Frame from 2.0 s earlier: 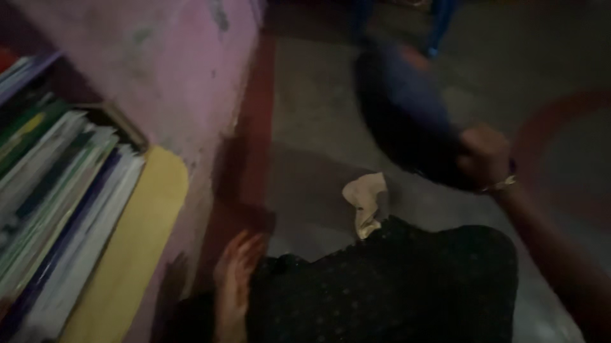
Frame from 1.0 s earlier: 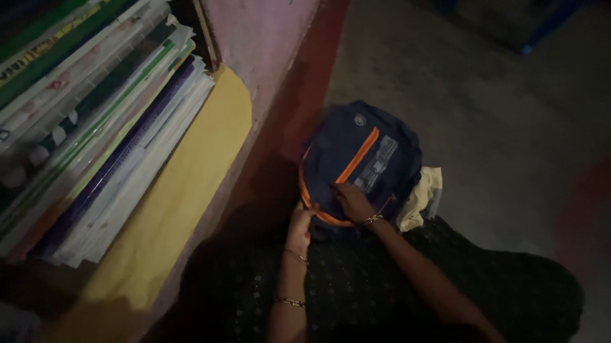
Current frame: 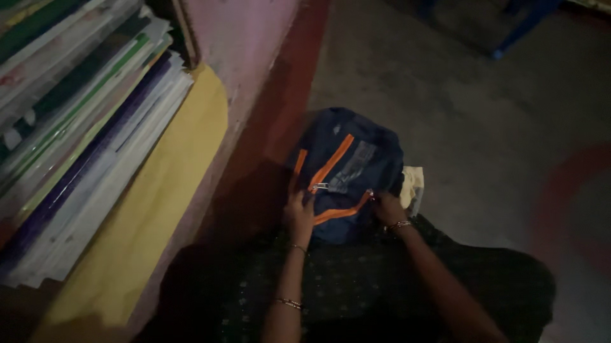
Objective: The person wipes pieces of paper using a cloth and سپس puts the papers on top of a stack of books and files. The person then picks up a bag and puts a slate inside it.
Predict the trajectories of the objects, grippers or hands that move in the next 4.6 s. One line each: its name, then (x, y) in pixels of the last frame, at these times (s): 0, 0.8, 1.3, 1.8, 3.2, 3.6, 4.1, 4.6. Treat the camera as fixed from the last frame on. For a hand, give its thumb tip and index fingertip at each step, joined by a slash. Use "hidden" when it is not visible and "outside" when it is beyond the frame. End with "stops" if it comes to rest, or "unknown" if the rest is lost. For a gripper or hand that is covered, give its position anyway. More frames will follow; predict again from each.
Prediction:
navy bag with orange zippers: (346, 175) (344, 179) (345, 177) (341, 182) (397, 184) (410, 210) (407, 215) (431, 221)
left hand: (311, 196)/(306, 191) (309, 201)/(308, 199) (324, 202)/(322, 193) (368, 207)/(367, 210) (348, 192)/(341, 189) (342, 184)/(336, 182) (345, 194)/(338, 196) (350, 186)/(353, 177)
right hand: (372, 200)/(374, 197) (366, 199)/(370, 197) (381, 206)/(381, 201) (381, 210)/(377, 203) (398, 195)/(400, 191) (469, 235)/(467, 222) (406, 222)/(399, 216) (423, 170)/(429, 166)

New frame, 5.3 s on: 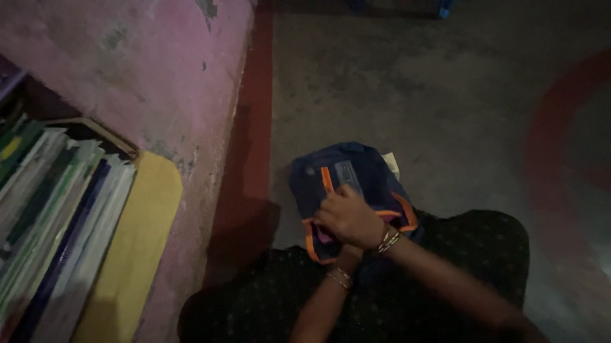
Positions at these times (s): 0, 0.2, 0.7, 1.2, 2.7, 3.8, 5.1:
navy bag with orange zippers: (353, 200) (352, 198) (359, 214) (354, 208) (353, 211) (316, 151) (298, 131)
black slate with pink frame: (327, 235) (311, 229) (337, 212) (240, 175) (190, 205) stops
left hand: (379, 217)/(374, 205) (371, 220)/(369, 203) (337, 200)/(329, 194) (174, 152)/(165, 141) (350, 206)/(344, 163) (335, 213)/(340, 204) (250, 133)/(239, 129)
right hand: (317, 223)/(319, 217) (320, 217)/(319, 214) (353, 166)/(351, 149) (385, 186)/(386, 169) (380, 190)/(379, 180) (325, 75)/(345, 80) (358, 73)/(366, 82)

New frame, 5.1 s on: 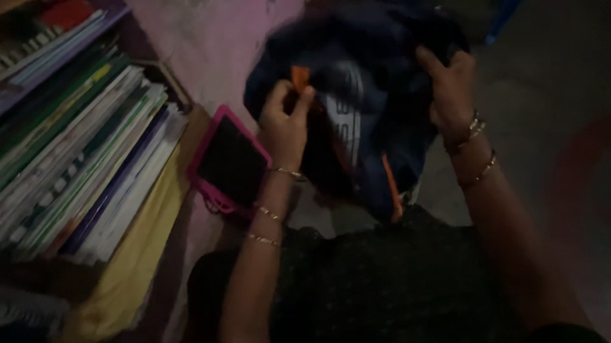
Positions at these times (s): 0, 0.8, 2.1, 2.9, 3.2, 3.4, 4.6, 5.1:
navy bag with orange zippers: (353, 105) (350, 132) (338, 185) (332, 183) (326, 183) (334, 189) (345, 138) (332, 153)
left hand: (313, 95)/(301, 90) (325, 123)/(321, 117) (355, 202)/(351, 173) (343, 188)/(342, 189) (268, 138)/(276, 142) (259, 141)/(267, 139) (315, 136)/(321, 138) (314, 189)/(320, 177)
right hand: (424, 62)/(428, 72) (416, 84)/(415, 95) (381, 202)/(377, 198) (360, 213)/(361, 179) (377, 218)/(381, 203) (399, 206)/(403, 187) (343, 224)/(337, 213) (335, 180)/(337, 181)

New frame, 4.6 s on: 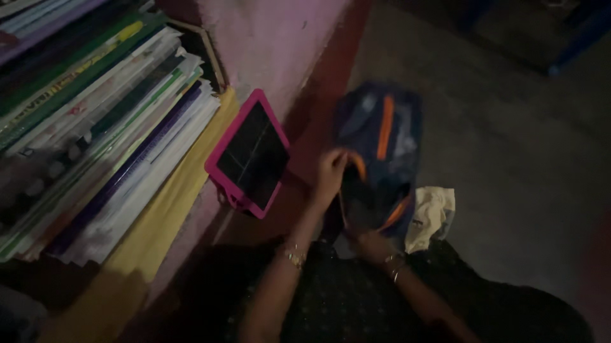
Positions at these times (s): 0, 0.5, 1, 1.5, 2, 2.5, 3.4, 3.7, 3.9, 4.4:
navy bag with orange zippers: (377, 157) (360, 169) (361, 174) (366, 173) (348, 172) (362, 165) (366, 178) (357, 183) (349, 189) (337, 163)
black slate with pink frame: (250, 154) (250, 154) (236, 154) (286, 171) (505, 206) (386, 219) (365, 202) (362, 211) (363, 200) (415, 224)
left hand: (349, 150)/(353, 153) (331, 204)/(340, 192) (352, 204)/(347, 190) (352, 208)/(349, 196) (330, 185)/(334, 182) (348, 147)/(345, 141) (358, 201)/(360, 197) (328, 204)/(334, 201) (286, 201)/(297, 196) (299, 195)/(300, 192)
right hand: (352, 246)/(348, 232) (357, 199)/(357, 200) (233, 163)/(211, 146) (284, 181)/(271, 171) (606, 227)/outside (457, 224)/(449, 220) (386, 197)/(384, 193) (388, 204)/(399, 193) (398, 215)/(393, 210) (490, 251)/(480, 243)

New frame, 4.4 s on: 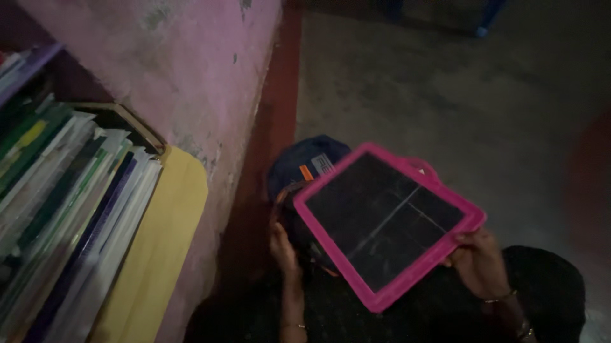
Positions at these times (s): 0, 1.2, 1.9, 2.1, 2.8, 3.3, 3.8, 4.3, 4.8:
navy bag with orange zippers: (305, 181) (322, 190) (314, 204) (317, 205) (319, 199) (322, 199) (320, 207) (324, 200) (324, 198)
black slate with pink frame: (387, 224) (382, 231) (397, 220) (395, 191) hidden hidden hidden hidden hidden
left hand: (276, 226)/(278, 220) (331, 230)/(334, 236) (337, 237)/(337, 225) (351, 248)/(355, 234) (344, 249)/(347, 239) (291, 233)/(286, 229) (292, 235)/(291, 234) (299, 216)/(297, 222) (292, 215)/(294, 220)
right hand: (459, 231)/(448, 225) (422, 254)/(421, 252) (423, 239)/(421, 240) (374, 210)/(360, 210) (422, 192)/(419, 189) (339, 237)/(334, 235) (299, 231)/(297, 226) (303, 230)/(302, 227) (339, 250)/(337, 247)

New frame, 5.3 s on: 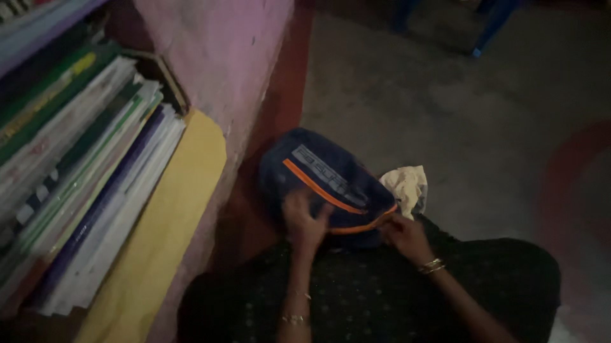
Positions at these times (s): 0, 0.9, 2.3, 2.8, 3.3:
navy bag with orange zippers: (327, 187) (319, 202) (316, 217) (338, 184) (359, 150)
left hand: (329, 207)/(310, 194) (321, 240)/(321, 233) (378, 266)/(372, 266) (307, 235)/(268, 227) (311, 201)/(311, 187)
right hand: (381, 227)/(378, 223) (377, 213)/(377, 210) (337, 208)/(338, 205) (375, 176)/(371, 173) (397, 181)/(392, 164)

